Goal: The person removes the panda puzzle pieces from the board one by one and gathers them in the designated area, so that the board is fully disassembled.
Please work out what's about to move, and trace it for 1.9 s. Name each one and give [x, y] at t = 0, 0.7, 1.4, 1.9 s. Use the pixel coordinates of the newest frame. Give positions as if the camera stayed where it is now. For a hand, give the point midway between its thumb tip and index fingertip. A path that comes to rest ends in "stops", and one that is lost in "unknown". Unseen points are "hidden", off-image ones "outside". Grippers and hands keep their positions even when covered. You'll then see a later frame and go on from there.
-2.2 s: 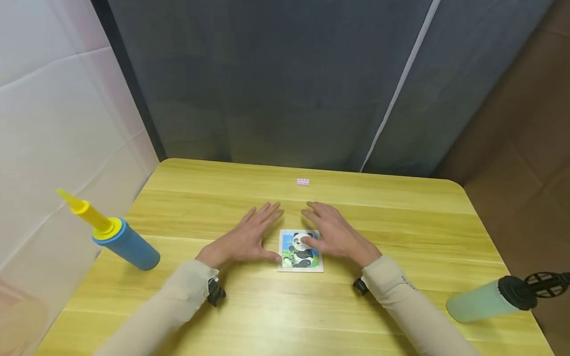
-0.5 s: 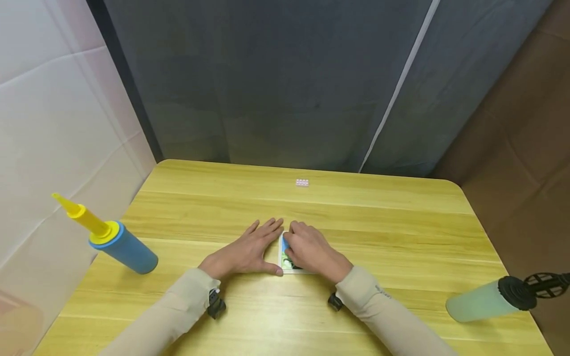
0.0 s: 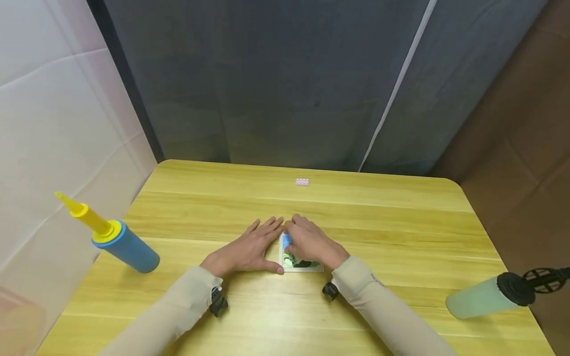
blue sky corner puzzle piece: [287, 239] [288, 238] [287, 238] [306, 221]
right hand: [272, 240] [272, 238] [271, 235] [291, 216]

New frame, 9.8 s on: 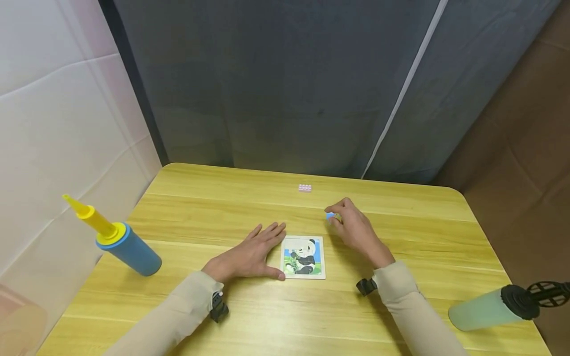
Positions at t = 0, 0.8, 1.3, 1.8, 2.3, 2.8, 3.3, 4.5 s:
panda ear and sky corner puzzle piece: [314, 244] [314, 243] [315, 244] [315, 246] [315, 246] [315, 245] [315, 244] [364, 212]
right hand: [314, 215] [301, 244] [300, 244] [297, 248] [296, 250] [296, 249] [298, 241] [349, 209]

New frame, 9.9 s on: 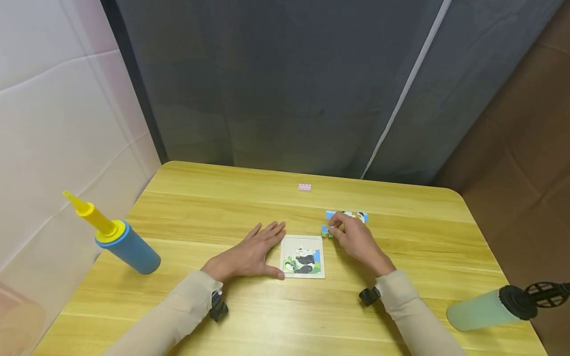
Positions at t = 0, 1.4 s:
right hand: [316, 228] [297, 244]

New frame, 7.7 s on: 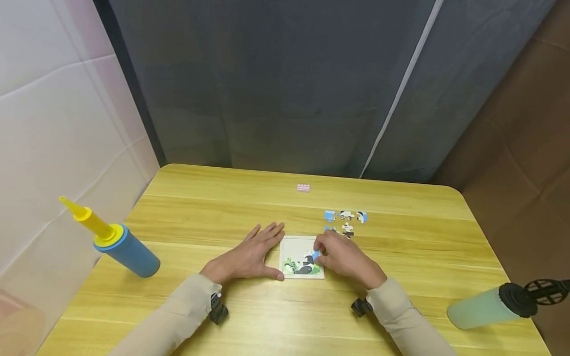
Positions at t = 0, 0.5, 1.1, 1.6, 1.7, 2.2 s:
panda shoulder and sky puzzle piece: [314, 256] [315, 255] [314, 255] [314, 254] [313, 252] [354, 230]
right hand: [303, 256] [303, 256] [301, 257] [302, 258] [304, 255] [340, 225]

